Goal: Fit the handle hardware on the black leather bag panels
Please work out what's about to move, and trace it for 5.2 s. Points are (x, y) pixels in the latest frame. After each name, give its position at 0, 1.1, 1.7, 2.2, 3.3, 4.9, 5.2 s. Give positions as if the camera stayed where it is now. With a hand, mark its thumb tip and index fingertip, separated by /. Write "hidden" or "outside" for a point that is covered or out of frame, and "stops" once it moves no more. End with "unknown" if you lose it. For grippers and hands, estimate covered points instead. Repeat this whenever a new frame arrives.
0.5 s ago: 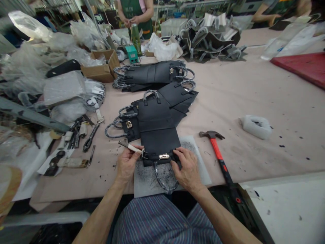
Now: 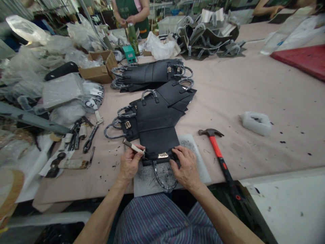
claw hammer with red and black handle: (219, 155) (219, 155) (219, 155) (218, 154) (213, 157) stops
metal punch wrapped in white tape: (135, 148) (138, 153) (142, 153) (140, 153) (134, 153) (139, 153) (142, 153)
left hand: (143, 151)/(143, 148) (144, 156)/(145, 153) (145, 156)/(148, 151) (144, 156)/(146, 152) (142, 154)/(144, 152) (144, 156)/(146, 153) (145, 156)/(148, 152)
right hand: (173, 160)/(172, 150) (173, 160)/(171, 151) (173, 161)/(172, 152) (219, 158)/(219, 153) (206, 156)/(208, 159) (205, 155)/(207, 158) (206, 152)/(208, 158)

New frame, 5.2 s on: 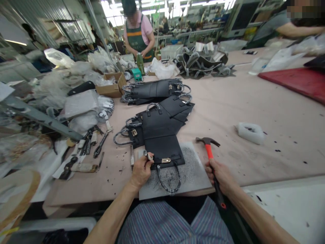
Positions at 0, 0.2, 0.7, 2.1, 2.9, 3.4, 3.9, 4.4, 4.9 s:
claw hammer with red and black handle: (212, 164) (211, 141) hidden (223, 166) stops
metal punch wrapped in white tape: (149, 156) (150, 155) (151, 155) (140, 151) (165, 150) (169, 153) (170, 153) (171, 158) (171, 156)
left hand: (151, 160)/(153, 157) (151, 160)/(154, 156) (152, 160)/(155, 157) (148, 155)/(148, 153) (173, 153)/(172, 151) (177, 155)/(175, 153) (177, 155)/(176, 153) stops
right hand: (207, 158)/(208, 164) (203, 150)/(208, 159) unknown

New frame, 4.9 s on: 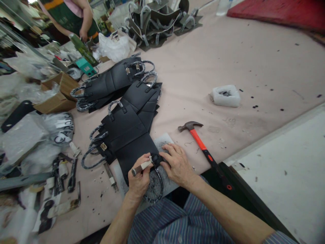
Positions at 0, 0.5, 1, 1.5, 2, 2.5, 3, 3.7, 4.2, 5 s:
claw hammer with red and black handle: (203, 148) (203, 148) (203, 148) (203, 148) (201, 150) (204, 154) (171, 215) (205, 150) stops
metal punch wrapped in white tape: (143, 167) (145, 163) (147, 160) (146, 157) (150, 155) (153, 153) (155, 154) (155, 154) (97, 167) (92, 180)
left hand: (150, 164)/(151, 161) (151, 162)/(152, 159) (151, 161)/(153, 158) (151, 160)/(153, 158) (152, 162)/(154, 158) (152, 162)/(154, 159) (152, 162)/(155, 159) (154, 165)/(156, 160) (99, 172)/(103, 172) (131, 180)/(135, 178)
right hand: (163, 162)/(159, 155) (163, 162)/(159, 155) (163, 163)/(159, 156) (166, 162)/(161, 155) (200, 152)/(199, 148) (189, 172)/(196, 174) unknown

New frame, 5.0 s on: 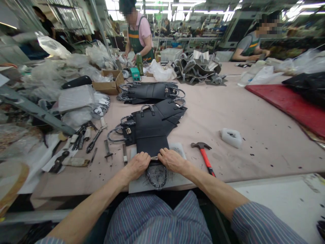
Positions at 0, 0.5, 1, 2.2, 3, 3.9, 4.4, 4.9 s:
slim pronged metal punch: (125, 155) (125, 155) (125, 155) (123, 158) (139, 152) (144, 155) (149, 153) (150, 152)
left hand: (144, 162)/(146, 163) (136, 164)/(145, 166) (137, 164)/(146, 166) (127, 160)/(125, 161) (146, 155)/(145, 153) (148, 157)/(150, 155) (150, 157)/(153, 155) (150, 157)/(153, 155)
right hand: (162, 159)/(160, 160) (167, 162)/(167, 166) (169, 162)/(166, 166) (168, 164)/(164, 157) (168, 164)/(164, 157) (168, 164)/(165, 156) (199, 163)/(201, 157) (197, 156)/(198, 161)

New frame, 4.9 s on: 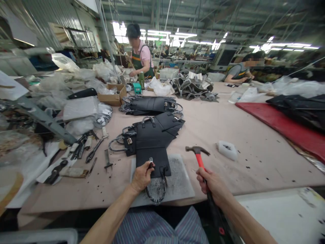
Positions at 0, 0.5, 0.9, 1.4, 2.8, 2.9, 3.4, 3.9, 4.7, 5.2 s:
claw hammer with red and black handle: (204, 176) (205, 146) (201, 162) (204, 177) (204, 177) (204, 177) (204, 177) (204, 177) (200, 177) (197, 153)
right hand: (198, 166)/(199, 172) (194, 149)/(193, 156) (196, 163)/(199, 170) (175, 168)/(172, 161) (167, 169)/(163, 163) (167, 169)/(164, 163) (167, 169)/(164, 163) (168, 169)/(164, 163) (195, 167)/(196, 172) (192, 154)/(196, 164)

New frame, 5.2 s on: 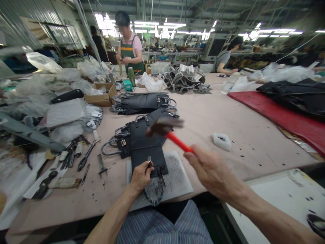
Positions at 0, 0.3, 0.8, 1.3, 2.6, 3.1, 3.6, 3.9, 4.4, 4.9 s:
claw hammer with red and black handle: (190, 152) (184, 167) (198, 166) (201, 168) stops
slim pronged metal punch: (149, 161) (151, 164) (151, 162) (135, 156) (113, 170) stops
thin metal awl: (85, 174) (85, 174) (85, 174) (85, 174) hidden (90, 169) (134, 160) (143, 164) (147, 165) (152, 168)
left hand: (152, 167)/(154, 166) (152, 167)/(154, 167) (151, 168)/(153, 166) (142, 156)/(141, 158) (93, 167)/(93, 170) (90, 175)/(88, 176) (136, 159)/(135, 160) (144, 164)/(146, 164) (148, 165)/(150, 165) (151, 167)/(153, 167)
right hand: (185, 155)/(190, 164) (180, 167)/(186, 174) (194, 163)/(195, 163) (161, 174)/(158, 166) stops

